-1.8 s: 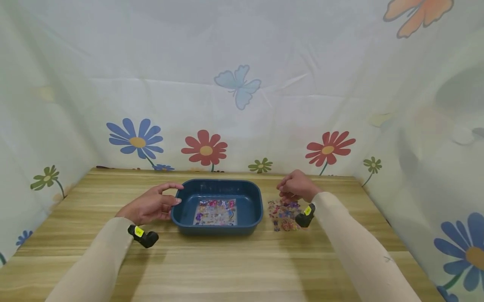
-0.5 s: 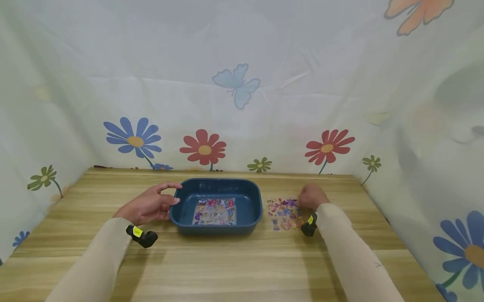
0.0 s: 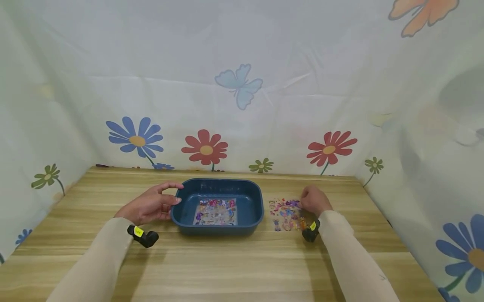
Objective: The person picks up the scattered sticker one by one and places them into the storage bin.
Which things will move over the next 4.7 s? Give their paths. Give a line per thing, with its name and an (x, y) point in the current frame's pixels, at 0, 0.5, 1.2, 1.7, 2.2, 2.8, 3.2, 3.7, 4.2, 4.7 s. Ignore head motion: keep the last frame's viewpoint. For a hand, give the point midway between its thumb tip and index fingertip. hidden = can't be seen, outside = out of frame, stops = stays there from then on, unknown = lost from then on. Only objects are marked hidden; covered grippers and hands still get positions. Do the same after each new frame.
clear sticker sheet with purple and orange figures: (287, 212) (287, 212) (288, 211) (288, 210) (289, 208) (292, 207) (292, 204) (290, 201) (286, 197) (276, 196)
right hand: (296, 201) (295, 200) (297, 199) (296, 197) (297, 198) (299, 194) (301, 190) (298, 188) (294, 185) (283, 183)

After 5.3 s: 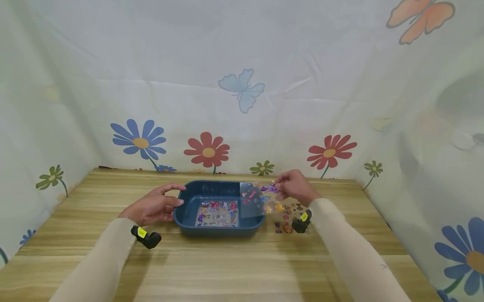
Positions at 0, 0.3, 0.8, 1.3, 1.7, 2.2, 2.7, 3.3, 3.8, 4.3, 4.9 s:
clear sticker sheet with purple and orange figures: (262, 198) (254, 198) (245, 199) (235, 199) (226, 203) (220, 208) (219, 211) stops
right hand: (269, 184) (263, 184) (254, 184) (244, 184) (238, 188) (231, 193) (231, 196) (233, 191) (236, 191) (249, 187) (267, 186)

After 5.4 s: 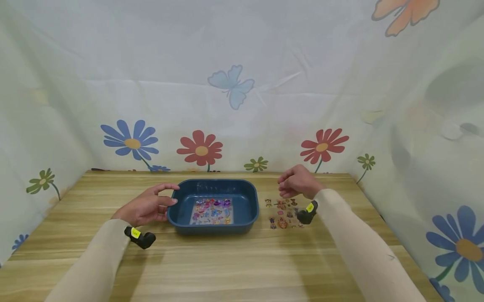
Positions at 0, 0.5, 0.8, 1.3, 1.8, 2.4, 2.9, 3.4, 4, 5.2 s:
clear sticker sheet with pink cartoon characters: (284, 213) (284, 213) (284, 213) (284, 213) (282, 212) (280, 207) (287, 209) (287, 208) (292, 203) (286, 198)
right hand: (273, 183) (282, 183) (286, 185) (288, 193) (287, 198) (287, 194) (290, 191) (290, 192) (295, 187) (289, 182)

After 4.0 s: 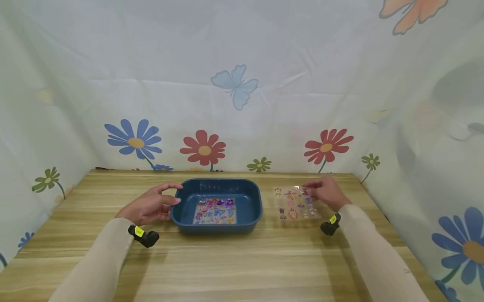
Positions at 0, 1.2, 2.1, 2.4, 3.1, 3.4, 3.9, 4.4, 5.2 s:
clear sticker sheet with pink cartoon characters: (296, 204) (289, 199) (281, 198) (278, 196) (267, 197) (261, 197) (251, 199) (243, 200) (234, 200)
right hand: (299, 187) (293, 182) (285, 180) (282, 179) (272, 178) (267, 178) (259, 180) (251, 181) (242, 181)

